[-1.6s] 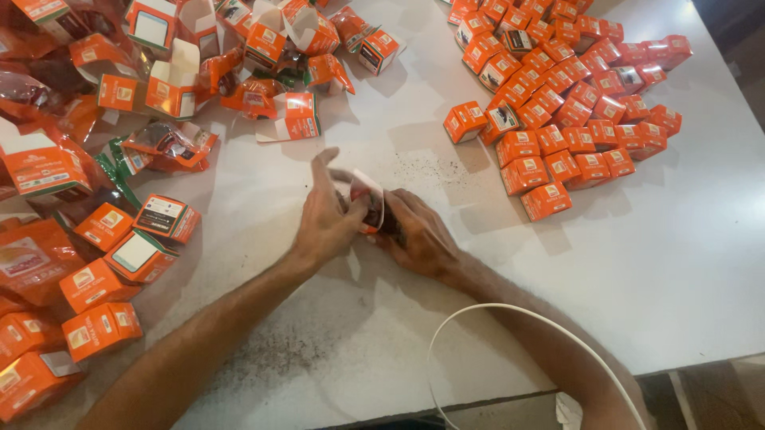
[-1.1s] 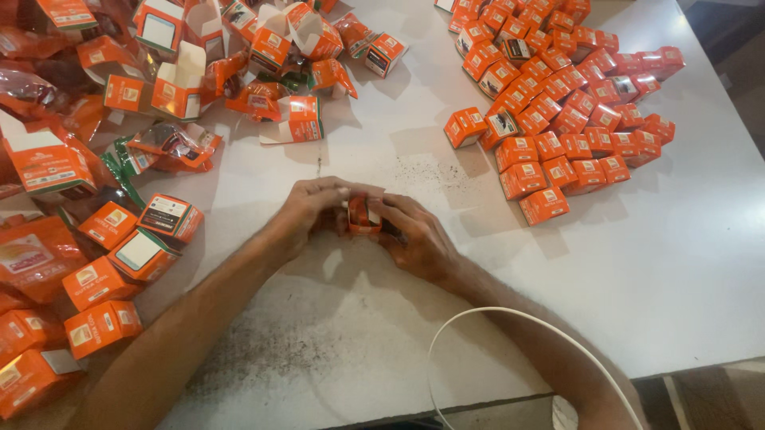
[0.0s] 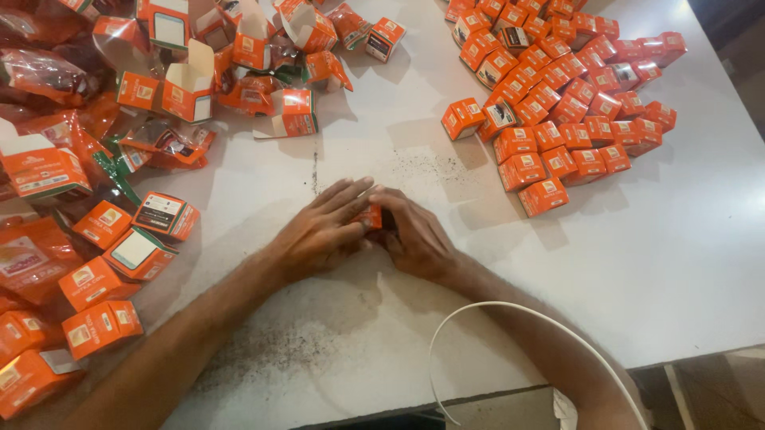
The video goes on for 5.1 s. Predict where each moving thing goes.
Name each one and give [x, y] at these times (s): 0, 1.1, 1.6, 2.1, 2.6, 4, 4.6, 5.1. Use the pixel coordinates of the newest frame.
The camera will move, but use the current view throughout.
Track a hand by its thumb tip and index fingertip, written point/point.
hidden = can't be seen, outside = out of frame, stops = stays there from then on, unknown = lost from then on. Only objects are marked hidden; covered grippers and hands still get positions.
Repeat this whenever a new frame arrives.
small orange carton: [372, 217] [448, 66] stops
small orange carton: [289, 113] [391, 196] [401, 216] [395, 213] [376, 209] [388, 213] [438, 155] [477, 109]
small orange carton: [307, 25] [307, 25] [307, 25] [307, 25] [307, 25] [307, 25] [307, 25] [365, 43]
small orange carton: [463, 118] [463, 118] [463, 118] [463, 118] [463, 118] [463, 118] [477, 88] [481, 73]
orange and green plastic pouch: [247, 96] [303, 141] [379, 214] [387, 206] hidden hidden hidden hidden
left hand: [365, 240]/[357, 229] [303, 159]/[295, 138] [376, 231]/[379, 211] [381, 203]/[374, 181] [370, 206]/[366, 200] [378, 226]/[370, 217] [345, 140]/[340, 113] [365, 52]/[363, 48]
right hand: [374, 235]/[380, 195] [378, 213]/[391, 175] [384, 232]/[390, 203] [380, 235]/[385, 199] [379, 231]/[384, 193] [375, 228]/[393, 189] [452, 125]/[459, 85] [415, 142]/[440, 100]

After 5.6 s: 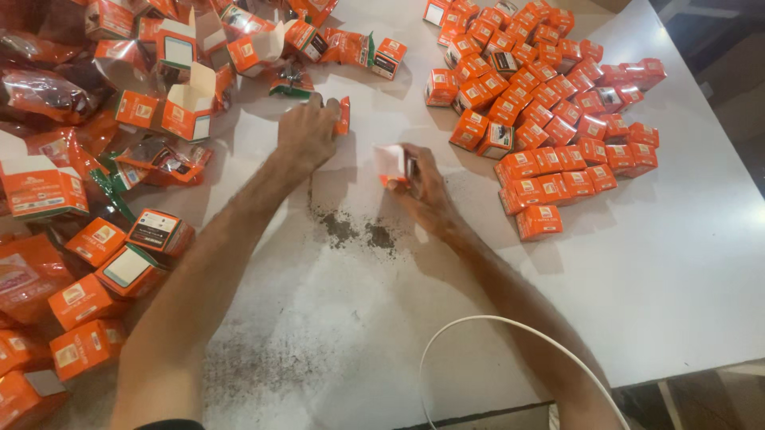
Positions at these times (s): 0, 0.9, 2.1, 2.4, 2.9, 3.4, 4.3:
small orange carton: [396, 167] [372, 209] [359, 211] stops
orange and green plastic pouch: [339, 116] [359, 212] hidden hidden hidden hidden hidden
left hand: [335, 134]/[335, 113] [365, 242]/[362, 212] [357, 203]/[358, 198] [351, 190]/[357, 192] [346, 208]/[348, 185] [347, 198]/[352, 188] [361, 195]/[357, 196]
right hand: [388, 184]/[401, 148] [362, 237]/[373, 203] [362, 228]/[369, 201] [367, 224]/[364, 196] [369, 232]/[366, 193] [374, 230]/[363, 196] [367, 229]/[367, 202]

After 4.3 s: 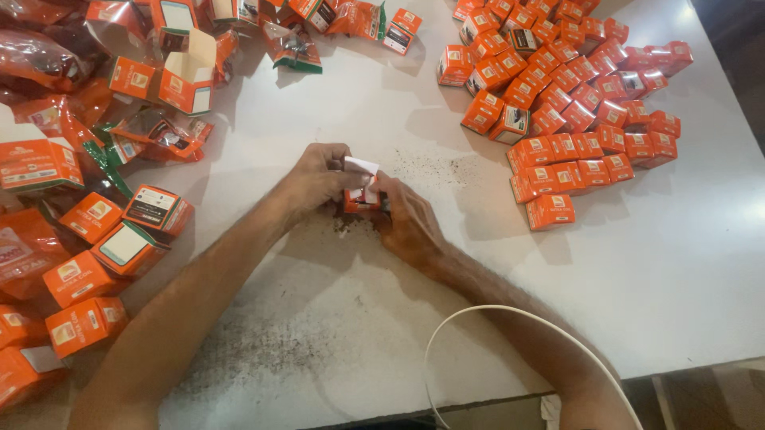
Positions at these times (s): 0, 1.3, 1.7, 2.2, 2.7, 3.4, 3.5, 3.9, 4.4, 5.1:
small orange carton: [362, 191] [456, 90] stops
small orange carton: [186, 84] [186, 84] [377, 184] [374, 177] [383, 198] [366, 190] [363, 191] [356, 189] [359, 193] [367, 189]
orange and green plastic pouch: [294, 49] [294, 49] [294, 49] [294, 70] [362, 195] [357, 192] [356, 192] hidden hidden hidden
left hand: [367, 178]/[362, 179] [257, 68]/[230, 15] [361, 178]/[365, 128] [307, 97]/[308, 71] [356, 207]/[357, 184] [357, 186]/[340, 163] [355, 186]/[350, 175] [344, 173]/[349, 175] [357, 215]/[360, 191] [356, 210]/[361, 194]
right hand: [371, 213]/[373, 185] [386, 181]/[419, 129] [367, 209]/[387, 143] [368, 197]/[379, 156] [369, 217]/[372, 188] [363, 217]/[375, 170] [363, 215]/[380, 170] [365, 212]/[364, 184] [368, 211]/[388, 178] [372, 205]/[373, 190]

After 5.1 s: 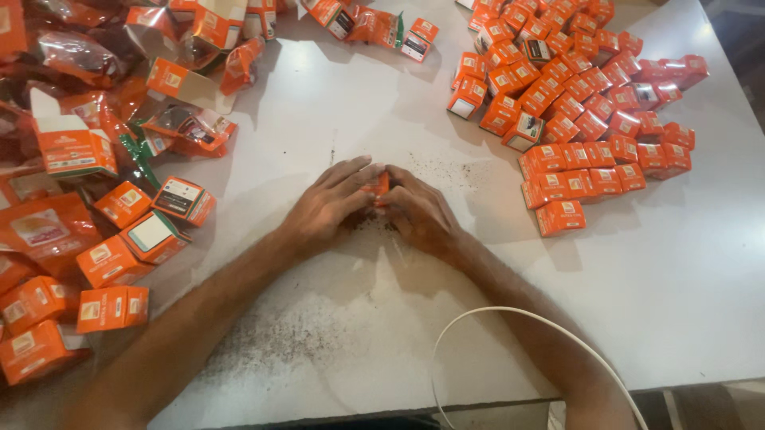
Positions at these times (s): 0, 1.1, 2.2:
small orange carton: [378, 191] [459, 119] [459, 119]
small orange carton: [218, 24] [403, 174] [392, 180]
orange and green plastic pouch: [241, 66] [243, 67] [378, 169]
left hand: [367, 212]/[372, 196] [269, 79]/[246, 49] [393, 182]/[393, 164]
right hand: [382, 208]/[383, 193] [391, 190]/[407, 156] [386, 201]/[393, 172]

